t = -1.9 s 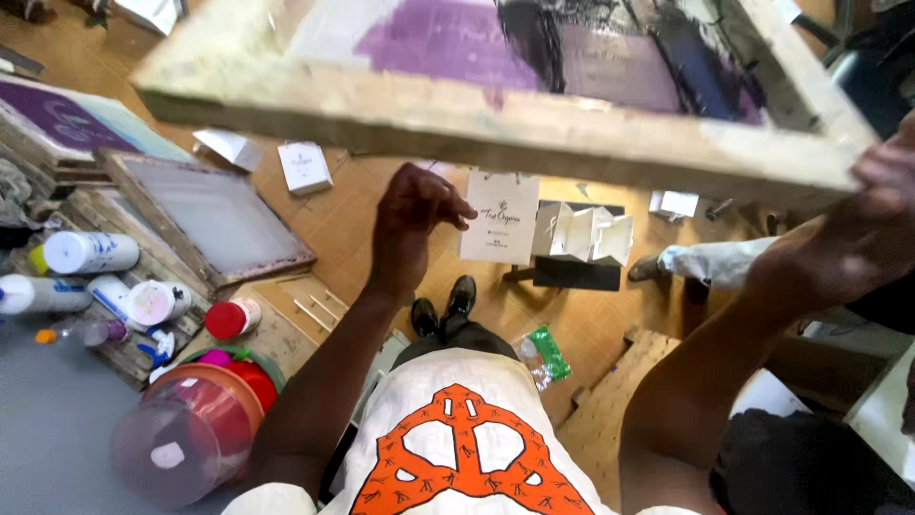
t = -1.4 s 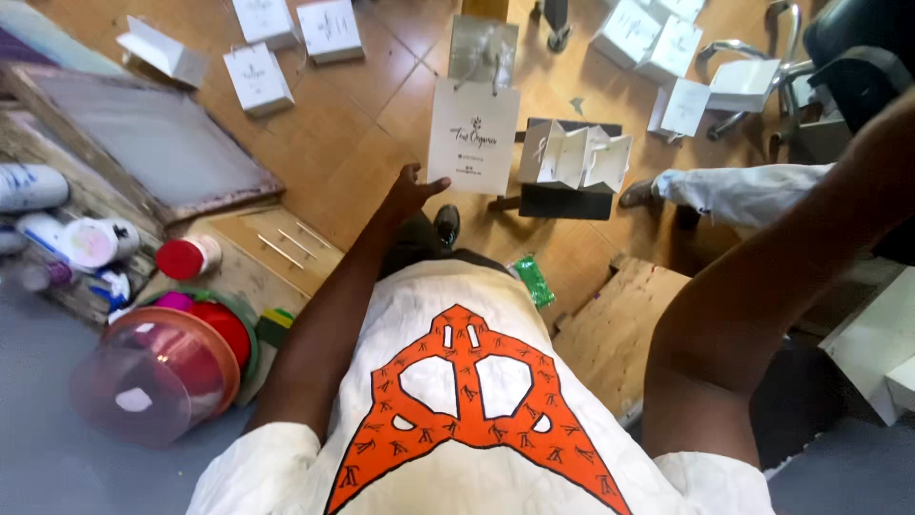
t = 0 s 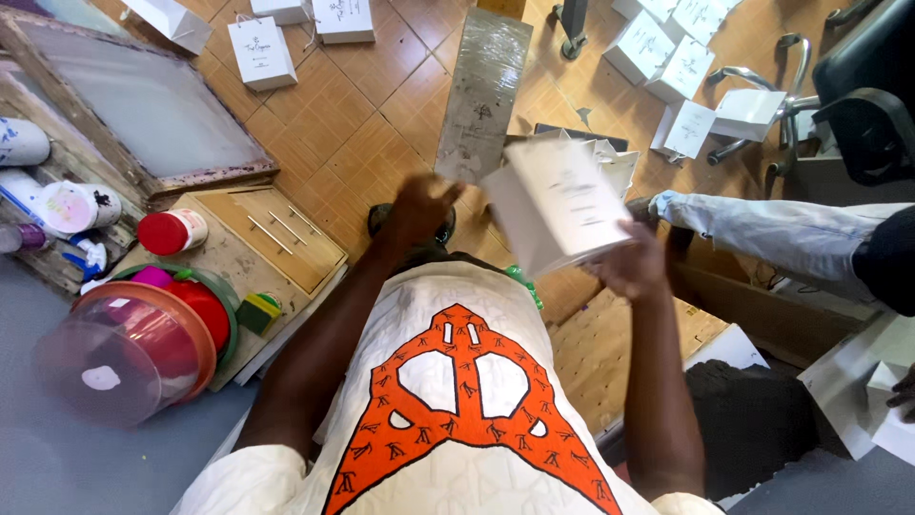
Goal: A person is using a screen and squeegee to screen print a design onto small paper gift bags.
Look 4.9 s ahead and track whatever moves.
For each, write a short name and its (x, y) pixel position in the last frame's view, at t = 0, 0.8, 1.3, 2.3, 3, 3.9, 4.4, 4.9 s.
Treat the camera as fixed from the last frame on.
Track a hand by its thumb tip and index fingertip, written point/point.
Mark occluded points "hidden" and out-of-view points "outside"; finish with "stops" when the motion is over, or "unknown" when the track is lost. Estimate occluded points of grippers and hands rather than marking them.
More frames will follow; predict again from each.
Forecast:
white paper gift bag: (555, 205) (582, 43) (555, 55) (555, 55) (555, 55) (555, 55) hidden hidden
white paper gift bag: (553, 159) (553, 159) (551, 154) (493, 218) (463, 233) (460, 194) (471, 160) (468, 126)
left hand: (456, 209)/(450, 171) (458, 197)/(436, 145) (454, 199)/(445, 144) (444, 200)/(419, 152) (447, 221)/(447, 207) (453, 169)/(442, 148) (461, 126)/(463, 107) (433, 79)/(425, 66)
right hand: (624, 217)/(595, 217) (623, 93)/(622, 110) (533, 188)/(546, 178) (519, 203)/(507, 185) (480, 209)/(464, 199) (484, 163)/(492, 148) (508, 124)/(513, 122) (535, 111)/(536, 107)

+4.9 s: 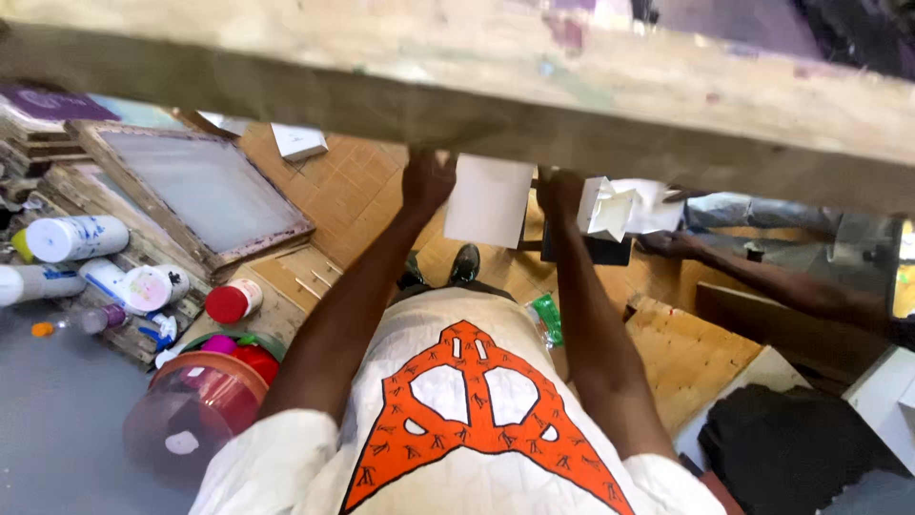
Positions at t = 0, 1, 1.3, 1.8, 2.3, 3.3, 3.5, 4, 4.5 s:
left hand: (451, 157)/(443, 146) (450, 218)/(442, 207) (448, 221)/(442, 214) (448, 215)/(441, 208) (450, 216)/(444, 210) (454, 214)/(449, 211) (456, 213)/(449, 210) (458, 232)/(446, 213) (459, 235)/(444, 202)
right hand: (542, 170)/(542, 167) (514, 224)/(519, 216) (510, 223)/(515, 216) (509, 220)/(514, 212) (514, 222)/(517, 215) (504, 220)/(521, 204) (508, 221)/(526, 200) (493, 238)/(526, 203) (493, 242)/(524, 206)

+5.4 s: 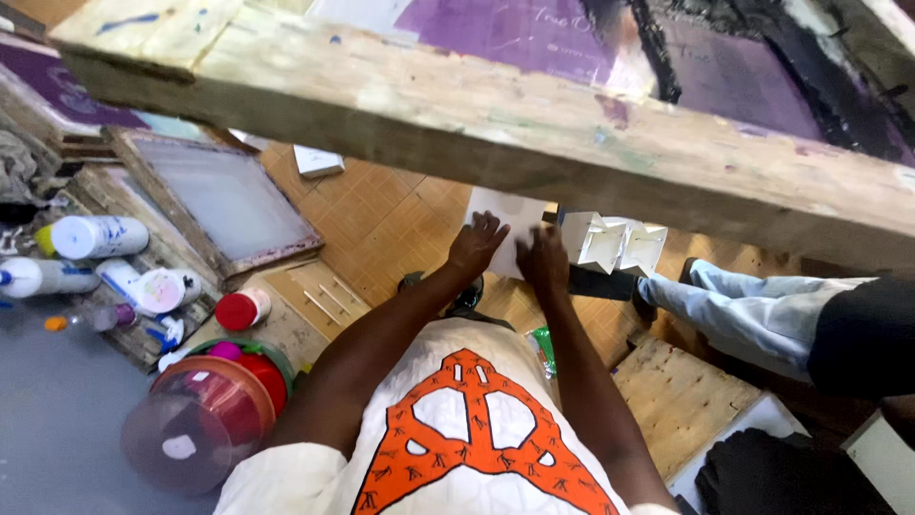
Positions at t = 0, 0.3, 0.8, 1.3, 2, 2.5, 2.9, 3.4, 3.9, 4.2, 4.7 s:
wooden screen printing frame: (572, 50) (572, 50) (572, 50) (590, 58) (523, 157) (495, 157) (506, 157) (510, 159) (508, 162) stops
ink-covered squeegee: outside outside outside outside outside (571, 26) (559, 76) (551, 179) (518, 213) (522, 214) (515, 250)
left hand: (489, 243)/(508, 226) (489, 242)/(506, 221) (494, 244)/(509, 230) (496, 244)/(510, 239) (451, 309)/(455, 305) (441, 291)/(419, 282) (445, 286)/(424, 282) (448, 288)/(425, 278) (450, 286)/(440, 284) (449, 286)/(434, 280) (449, 286)/(431, 274)
right hand: (513, 240)/(531, 226) (515, 214)/(531, 213) (549, 239)/(548, 213) (805, 278)/(892, 206) (580, 186)/(600, 200) (589, 28)/outside (570, 77)/(568, 56) (569, 195)/(564, 173) (535, 237)/(527, 212) (539, 236)/(528, 212) (531, 269)/(517, 246)

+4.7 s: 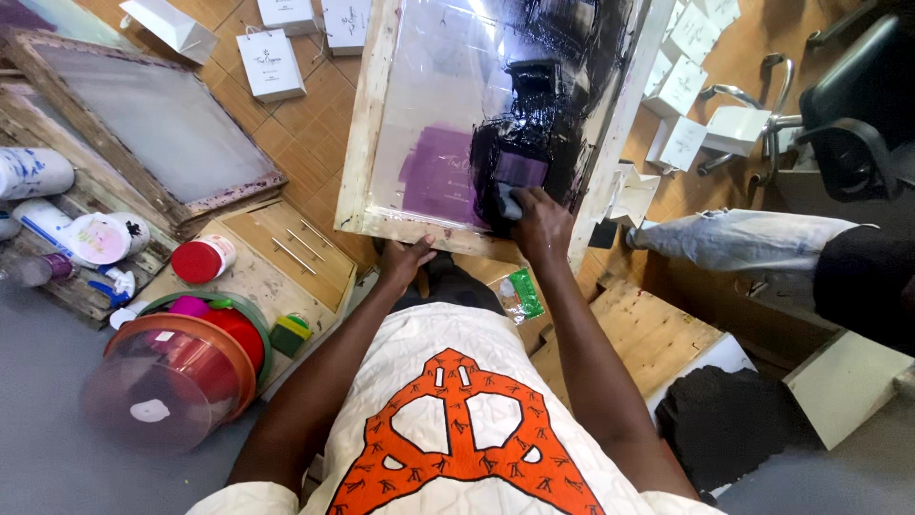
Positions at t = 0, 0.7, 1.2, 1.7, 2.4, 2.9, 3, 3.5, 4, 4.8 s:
wooden screen printing frame: (493, 100) (496, 99) (490, 105) (501, 99) (610, 75) (755, 85) stops
ink-covered squeegee: (510, 200) (542, 195) outside outside hidden hidden hidden hidden hidden hidden
white paper gift bag: hidden hidden hidden hidden (539, 240) (502, 177) (502, 180) (500, 173) (498, 218) (670, 219)
left hand: (432, 235)/(412, 222) (430, 238)/(413, 228) (427, 245)/(432, 253) (423, 237)/(423, 231) (499, 206)/(508, 212) (472, 214)/(451, 201) (474, 216)/(453, 201) (481, 216)/(453, 195) (473, 245)/(471, 255) (544, 257)/(523, 243)
right hand: (523, 220)/(509, 195) (554, 207)/(548, 182) outside (588, 100)/(600, 80) unknown

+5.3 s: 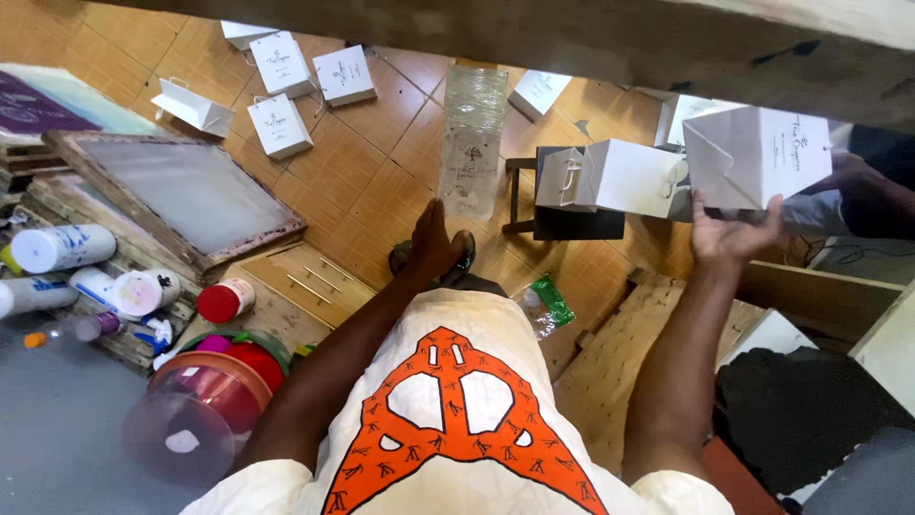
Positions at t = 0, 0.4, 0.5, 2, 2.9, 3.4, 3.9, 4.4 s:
white paper gift bag: (758, 154) (790, 101) (790, 101) hidden hidden hidden hidden hidden
white paper gift bag: (636, 179) (633, 177) (635, 179) (454, 256) (471, 198) (468, 172) stops
left hand: (467, 232)/(439, 199) (466, 236)/(438, 201) (464, 240)/(437, 203) (441, 270)/(442, 256) (454, 157)/(444, 147) (423, 107)/(430, 95) (435, 202)/(425, 196) (432, 195)/(426, 188)
right hand: (775, 198)/(750, 185) (647, 202)/(670, 204) (644, 200)/(679, 202) (474, 263)/(471, 256) (494, 167)/(502, 148) (519, 162)/(537, 134) (496, 202)/(505, 193) (496, 197)/(503, 190)

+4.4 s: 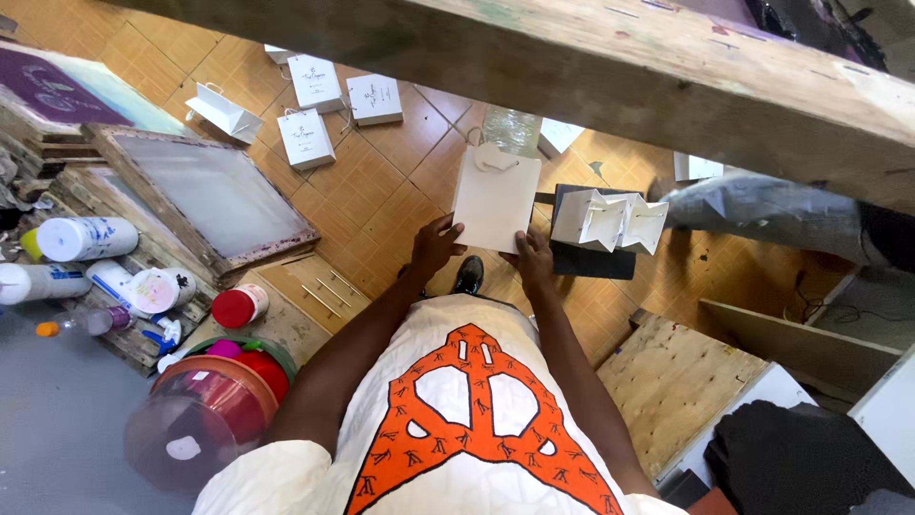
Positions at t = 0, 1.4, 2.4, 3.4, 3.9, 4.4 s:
left hand: (461, 222)/(455, 214) (460, 218)/(455, 210) (468, 239)/(454, 213) (473, 247)/(470, 209) (472, 236)/(493, 205) (481, 226)/(495, 206)
right hand: (522, 229)/(527, 223) (511, 231)/(539, 211) (503, 245)/(535, 215) (502, 248)/(531, 217) (510, 219)/(525, 206) (488, 162)/(494, 147)

